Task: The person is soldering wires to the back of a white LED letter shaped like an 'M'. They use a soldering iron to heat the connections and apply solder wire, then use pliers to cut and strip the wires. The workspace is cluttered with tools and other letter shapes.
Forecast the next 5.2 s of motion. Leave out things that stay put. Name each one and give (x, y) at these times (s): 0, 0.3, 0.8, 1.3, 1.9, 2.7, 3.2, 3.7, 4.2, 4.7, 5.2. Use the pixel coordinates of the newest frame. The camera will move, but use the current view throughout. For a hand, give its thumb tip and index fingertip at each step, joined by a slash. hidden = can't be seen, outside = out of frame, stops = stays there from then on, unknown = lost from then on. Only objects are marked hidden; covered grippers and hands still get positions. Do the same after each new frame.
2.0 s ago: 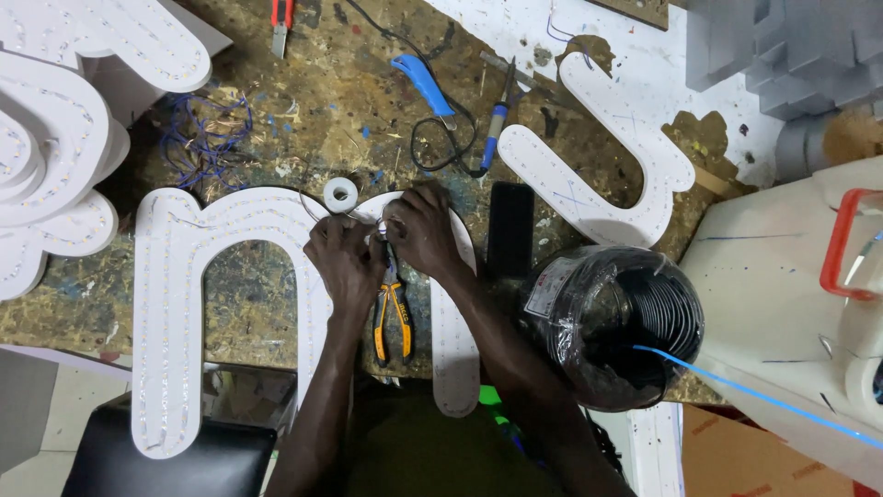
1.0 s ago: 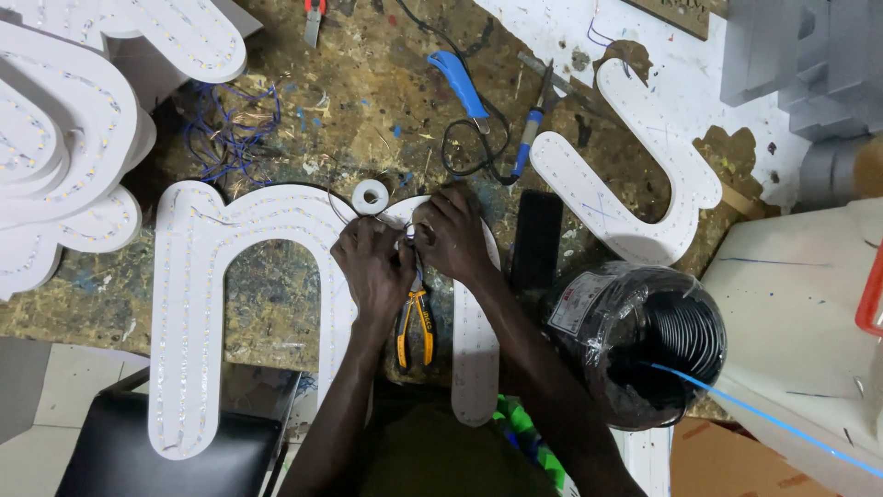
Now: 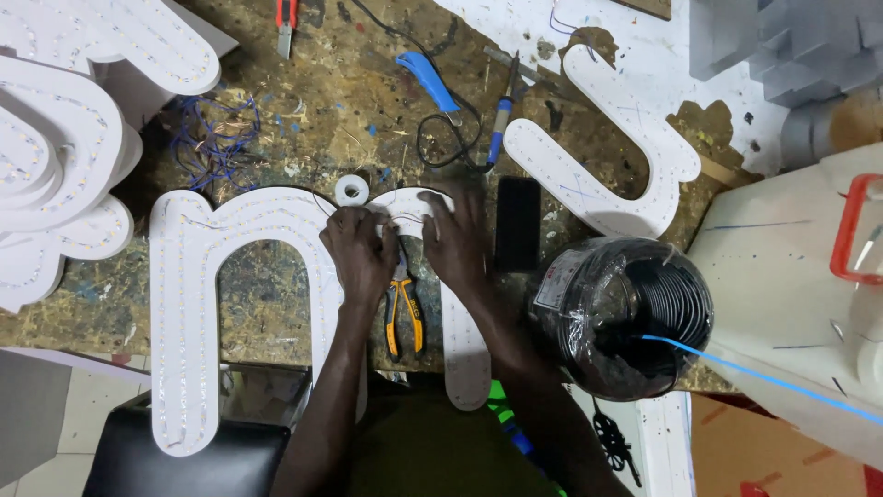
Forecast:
orange and black pliers: (402, 294) (402, 294) (443, 295) (423, 258) (409, 237) (406, 238) (407, 237) (405, 235) (405, 235) (407, 235) (413, 243)
thin dark wire piece: (404, 215) (433, 217) (435, 217) (438, 217) (442, 217) (433, 197) stops
right hand: (423, 214)/(415, 192) (369, 317)/(407, 253) (439, 309)/(436, 270) (431, 287)/(424, 235) (419, 269)/(413, 220) (401, 273)/(408, 219) (411, 267)/(407, 221) (414, 271)/(401, 219) (404, 271)/(409, 219) (404, 262)/(408, 228) (408, 264)/(420, 223)

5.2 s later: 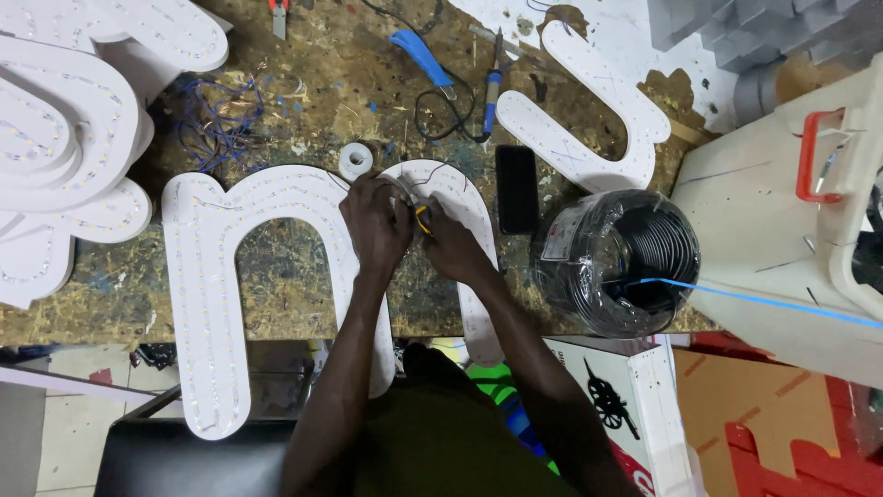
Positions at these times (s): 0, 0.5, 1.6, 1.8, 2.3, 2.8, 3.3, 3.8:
orange and black pliers: (422, 215) (424, 233) (424, 269) stops
thin dark wire piece: (440, 167) (434, 166) (404, 185) (404, 184) hidden hidden hidden hidden
right hand: (423, 234)/(428, 195) (420, 260)/(432, 211) (415, 188)/(411, 189) (415, 197)/(414, 197) (413, 199)/(416, 192) (419, 212)/(415, 206) (450, 175)/(445, 190) (457, 204)/(455, 195)

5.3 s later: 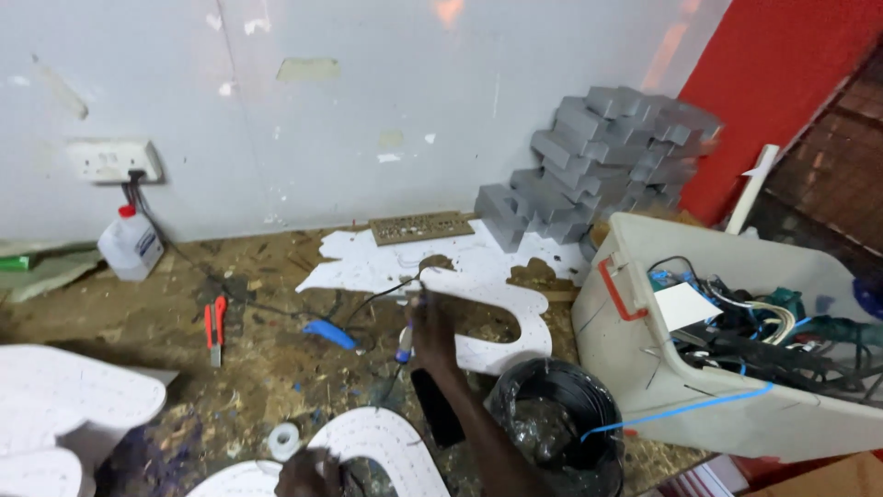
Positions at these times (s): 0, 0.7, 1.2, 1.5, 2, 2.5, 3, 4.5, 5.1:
blue and grey soldering iron: (408, 334) (402, 426) (398, 441) (396, 444) (396, 441) (401, 437) (421, 400) (376, 339) (376, 339)
right hand: (412, 307)/(414, 306) (423, 404)/(419, 413) (418, 419)/(417, 425) (416, 422)/(415, 428) (415, 419)/(413, 429) (423, 418)/(418, 425) (404, 400)/(398, 386) (328, 454)/(330, 455) (327, 458)/(334, 456)

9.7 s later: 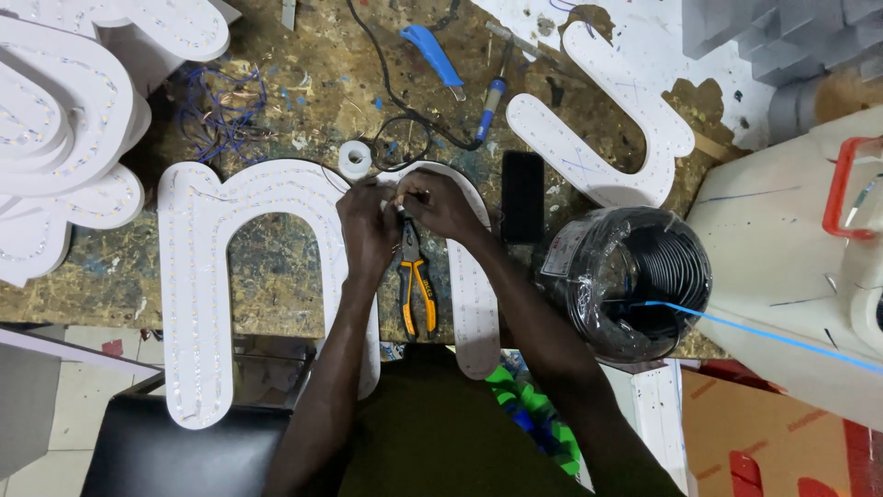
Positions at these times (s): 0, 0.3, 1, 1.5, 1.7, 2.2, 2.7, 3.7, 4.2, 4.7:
blue and grey soldering iron: (497, 90) (497, 90) (497, 90) (497, 90) (497, 90) (497, 90) (497, 90) (508, 128) (481, 194) (473, 200)
right hand: (400, 196)/(394, 191) (401, 201)/(399, 192) (402, 201)/(402, 192) (402, 199)/(399, 190) (401, 199)/(400, 190) (402, 200)/(399, 192) (434, 174)/(435, 176) (534, 86)/(531, 106) (525, 180)/(511, 189) (515, 186)/(504, 197)

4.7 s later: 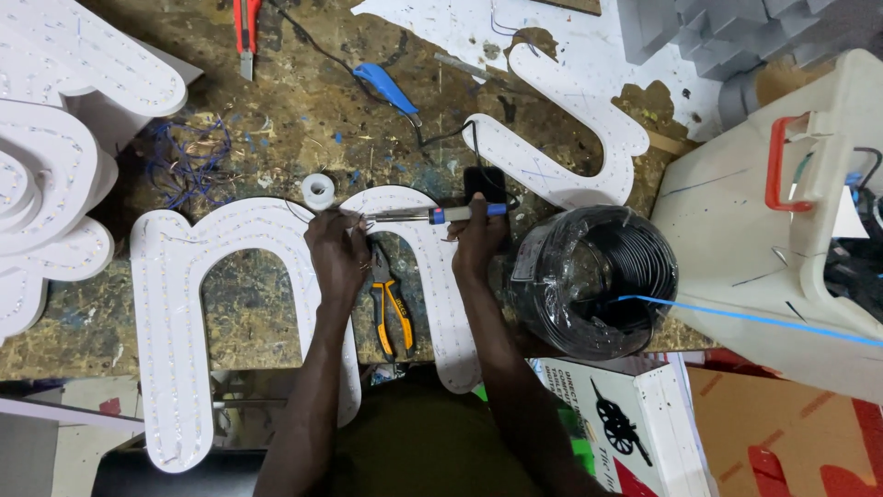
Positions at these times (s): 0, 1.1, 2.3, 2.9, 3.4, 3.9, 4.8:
blue and grey soldering iron: (439, 215) (446, 180) (424, 203) (419, 203) (418, 201) (449, 158) (478, 169)
left hand: (361, 224)/(360, 223) (364, 224)/(363, 224) (364, 229)/(367, 229) (367, 237)/(367, 226) (366, 240)/(364, 230) (368, 233)/(368, 228) (366, 207)/(367, 195)
right hand: (477, 197)/(468, 209) (482, 182)/(477, 183) (374, 222)/(370, 212) (374, 233)/(374, 219) (374, 234)/(372, 219) (401, 188)/(405, 182) (534, 146)/(506, 165)

